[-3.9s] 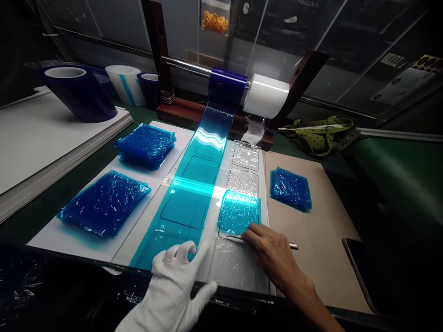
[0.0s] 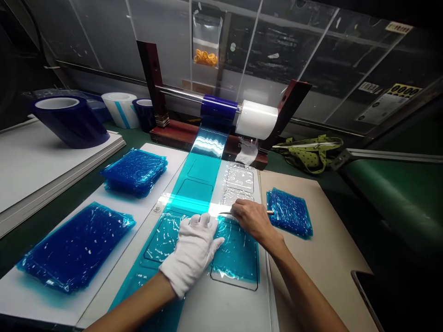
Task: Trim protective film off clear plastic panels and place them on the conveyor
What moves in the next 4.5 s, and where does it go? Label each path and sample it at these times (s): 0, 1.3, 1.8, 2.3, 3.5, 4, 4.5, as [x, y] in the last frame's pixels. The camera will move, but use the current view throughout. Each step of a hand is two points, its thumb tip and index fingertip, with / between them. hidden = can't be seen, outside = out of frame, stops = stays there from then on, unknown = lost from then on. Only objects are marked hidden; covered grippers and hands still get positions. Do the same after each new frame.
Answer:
slim metal knife: [246, 213] [286, 291] [259, 294] [231, 297] [249, 304] hidden hidden
plastic panel covered in blue film: [235, 252] [247, 284] [155, 303] [74, 246] stops
blue film offcut: hidden hidden hidden hidden [154, 304] [83, 282] [64, 256]
left hand: [219, 235]/[215, 220] [241, 303]/[243, 262] [131, 279]/[140, 253] [50, 237]/[48, 214] outside outside unknown
right hand: [235, 210]/[234, 216] [266, 283]/[263, 296] unknown

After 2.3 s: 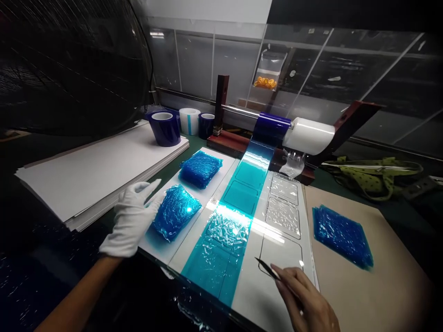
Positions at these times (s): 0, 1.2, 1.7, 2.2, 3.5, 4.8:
slim metal knife: [284, 284] [300, 299] hidden hidden [371, 300] [335, 308]
blue film offcut: hidden [209, 273] [174, 236] [164, 215] stops
left hand: [170, 198]/[164, 185] [185, 282]/[170, 309] [155, 232]/[146, 248] unknown
right hand: [273, 279]/[266, 266] [292, 291]/[289, 294] unknown

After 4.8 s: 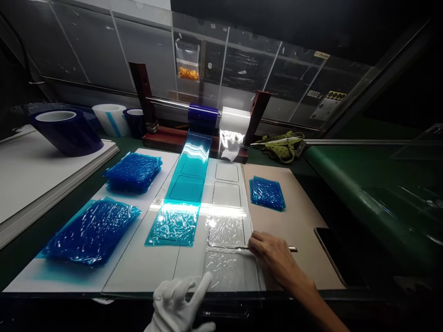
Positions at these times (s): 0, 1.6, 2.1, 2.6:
slim metal knife: [262, 248] hidden [178, 191] [213, 194]
left hand: [213, 312]/[206, 277] [176, 169]/[170, 163] [164, 211]/[163, 207] [164, 212]/[162, 205]

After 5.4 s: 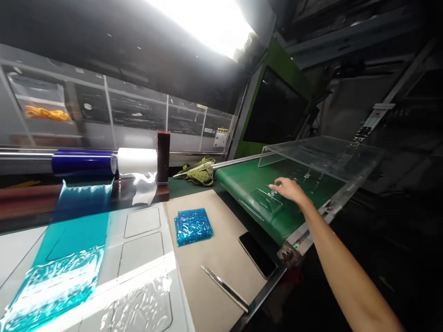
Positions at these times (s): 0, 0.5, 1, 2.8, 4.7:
clear plastic panel: [262, 203] [220, 125] hidden hidden outside
clear plastic panel: [285, 187] [288, 106] hidden outside [216, 251]
right hand: [271, 183]/[276, 183] [257, 110]/[247, 119] unknown

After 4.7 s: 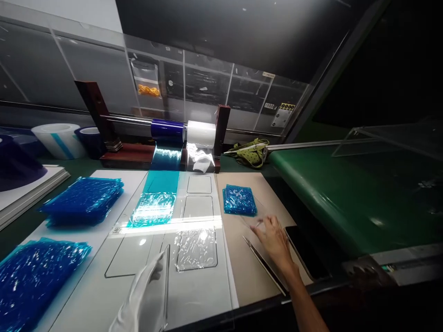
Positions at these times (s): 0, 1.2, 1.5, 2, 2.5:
slim metal knife: [265, 266] outside outside outside [276, 276]
clear plastic panel: [156, 290] outside outside outside [221, 307]
clear plastic panel: [259, 229] [253, 215] stops
left hand: [176, 317]/[167, 249] [203, 304]/[224, 280] [207, 298]/[231, 278] [237, 330]/[246, 269] [214, 324]/[218, 252]
right hand: [251, 226]/[257, 223] outside outside outside [260, 265]/[254, 259]

